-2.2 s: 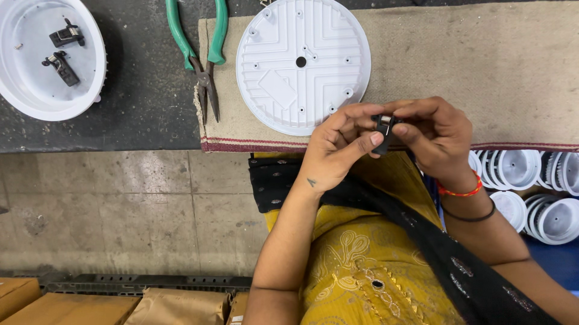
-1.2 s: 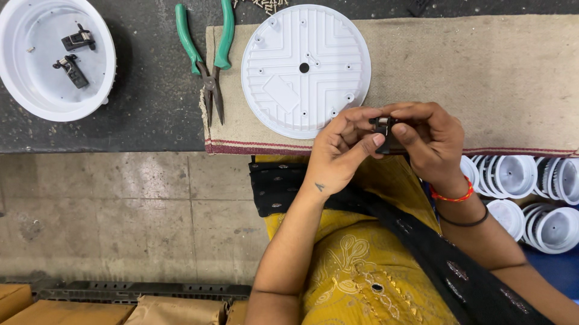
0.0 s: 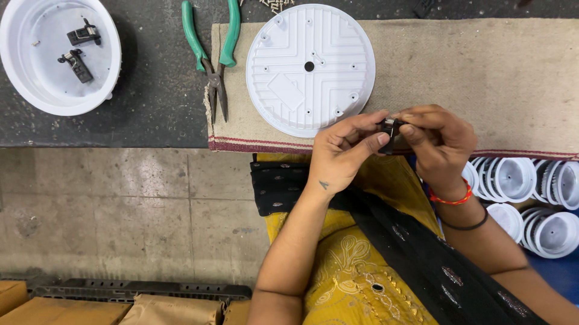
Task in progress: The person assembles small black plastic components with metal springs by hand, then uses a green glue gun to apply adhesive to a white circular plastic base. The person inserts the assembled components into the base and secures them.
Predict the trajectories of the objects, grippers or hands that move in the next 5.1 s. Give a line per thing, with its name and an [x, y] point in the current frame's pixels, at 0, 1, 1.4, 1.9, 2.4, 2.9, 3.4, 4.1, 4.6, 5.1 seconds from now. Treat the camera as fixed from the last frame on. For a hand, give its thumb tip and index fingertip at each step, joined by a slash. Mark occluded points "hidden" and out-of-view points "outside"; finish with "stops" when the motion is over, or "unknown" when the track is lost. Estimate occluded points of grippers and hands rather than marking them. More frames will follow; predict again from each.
black plastic spring clip: [389, 132] [371, 135] [239, 102] [257, 52] [261, 47] [262, 48] [260, 45] [265, 42] [266, 43] [259, 41]
green electric screwdriver: hidden hidden outside outside [464, 3] [462, 7] [451, 15] [433, 25] stops
left hand: [381, 139]/[383, 115] [367, 141]/[363, 116] [238, 109]/[219, 93] [261, 57]/[246, 39] [264, 51]/[249, 31] [265, 53]/[251, 34] [263, 49]/[248, 29] [268, 47]/[252, 29] [270, 49]/[255, 29] [262, 46]/[241, 23]
right hand: [404, 125]/[409, 122] [419, 122]/[420, 105] [485, 66]/[476, 67] outside [400, 21]/outside [383, 37]/[411, 9] [389, 38]/[416, 12] [358, 69]/[388, 28] [354, 70]/[386, 30] [362, 63]/[388, 31]

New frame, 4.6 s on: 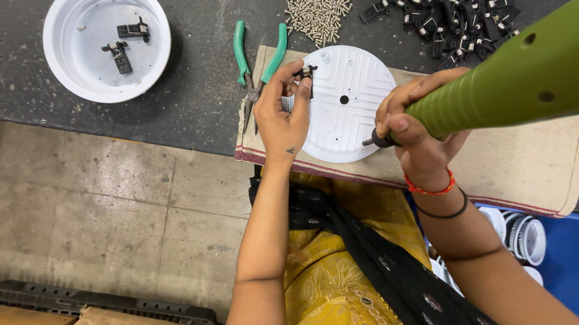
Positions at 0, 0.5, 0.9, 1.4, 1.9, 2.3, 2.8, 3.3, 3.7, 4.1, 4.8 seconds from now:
black plastic spring clip: [307, 77] [302, 74] [303, 76] [303, 78] [302, 76] [304, 76] [307, 74] [380, 150] [375, 154] [376, 153] [373, 157]
green electric screwdriver: [489, 96] [497, 94] [533, 99] [560, 116] [576, 79] outside stops
left hand: [308, 82]/[300, 64] [303, 78]/[291, 56] [304, 81]/[296, 65] [305, 83]/[297, 67] [304, 81]/[296, 65] [304, 81]/[297, 65] [309, 81]/[298, 64] [372, 159]/[376, 146] [368, 162]/[371, 151] [366, 162]/[369, 152] [363, 161]/[365, 155]
right hand: [393, 115]/[423, 89] [404, 111]/[426, 91] [462, 118]/[470, 80] [490, 150]/[479, 109] [437, 143]/[417, 147] [431, 141]/[412, 145] [417, 139]/[404, 146] [400, 146]/[398, 139] [382, 154]/[384, 142] [376, 158]/[379, 144] [377, 161]/[382, 151]

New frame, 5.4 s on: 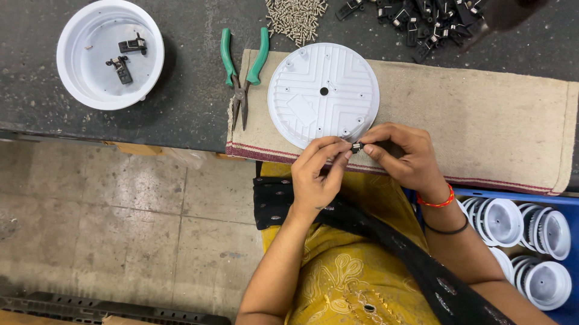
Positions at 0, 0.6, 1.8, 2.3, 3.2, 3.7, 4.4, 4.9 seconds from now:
left hand: [346, 153]/[345, 144] [346, 154]/[345, 145] [345, 152]/[345, 145] [345, 151]/[345, 143] [345, 149]/[345, 141] [350, 152]/[346, 141] [333, 148]/[332, 140] [335, 150]/[334, 142]
right hand: [369, 147]/[367, 142] [368, 148]/[367, 143] [367, 148]/[366, 144] [368, 146]/[367, 142] [368, 144]/[366, 141] [366, 145]/[365, 139] [360, 153]/[360, 143] [358, 155]/[360, 143]

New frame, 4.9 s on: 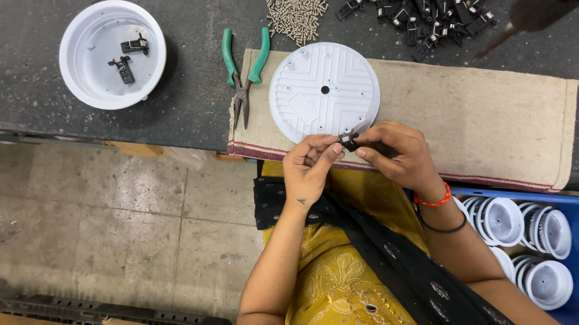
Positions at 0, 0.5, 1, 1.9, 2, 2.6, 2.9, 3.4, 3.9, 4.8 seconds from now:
left hand: [336, 148]/[335, 140] [335, 149]/[335, 141] [336, 151]/[335, 143] [336, 151]/[335, 142] [332, 148]/[334, 139] [336, 145]/[344, 138] [339, 147]/[347, 139] [339, 149]/[346, 141] stops

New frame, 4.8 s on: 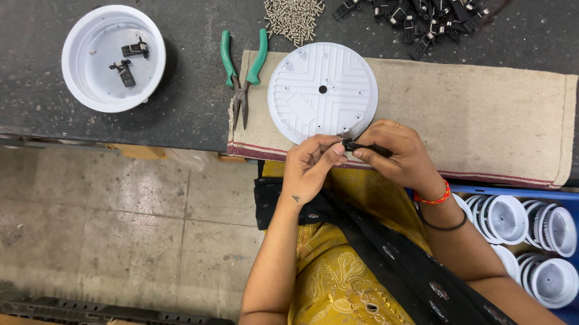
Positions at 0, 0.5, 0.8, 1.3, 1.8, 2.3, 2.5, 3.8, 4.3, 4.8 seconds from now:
black plastic spring clip: [354, 146] [355, 153] [353, 151] [350, 151] [353, 160] [352, 164] [351, 166] [356, 167] [356, 173] [344, 177]
left hand: [338, 148]/[342, 143] [345, 162]/[343, 155] [346, 158]/[349, 149] [351, 158]/[354, 145] [347, 168]/[353, 158] [347, 177]/[351, 164] [346, 179]/[349, 165] [343, 178]/[350, 167] [352, 188]/[337, 178] [346, 188]/[331, 180]
right hand: [356, 154]/[357, 148] [359, 159]/[359, 153] [359, 159]/[359, 152] [354, 161]/[360, 154] [358, 167]/[362, 160] [360, 172]/[359, 162] [359, 172]/[358, 163] [362, 176]/[364, 167] [364, 182]/[366, 170] [351, 185]/[356, 171]

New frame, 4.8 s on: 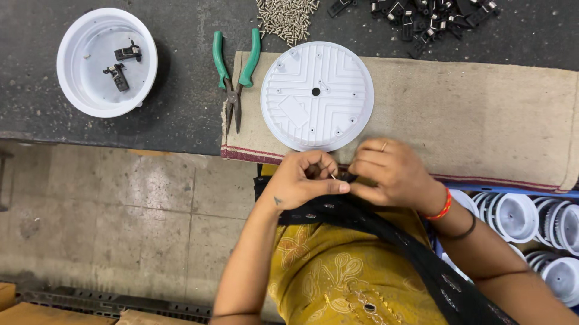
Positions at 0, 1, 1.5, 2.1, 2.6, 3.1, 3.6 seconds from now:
black plastic spring clip: [344, 176] [346, 132] [353, 137] [353, 129] [352, 121] [353, 125] [357, 123]
left hand: [345, 187]/[331, 179] [341, 129]/[324, 117] [340, 130]/[337, 126] [345, 128]/[341, 126] [345, 125]/[343, 123] [343, 134]/[342, 133] [346, 133]/[345, 132]
right hand: [351, 184]/[356, 170] [339, 144]/[361, 146] [365, 134]/[374, 128] [360, 111]/[360, 104] [359, 89]/[360, 84] [316, 34]/[308, 31] [312, 30]/[310, 27]

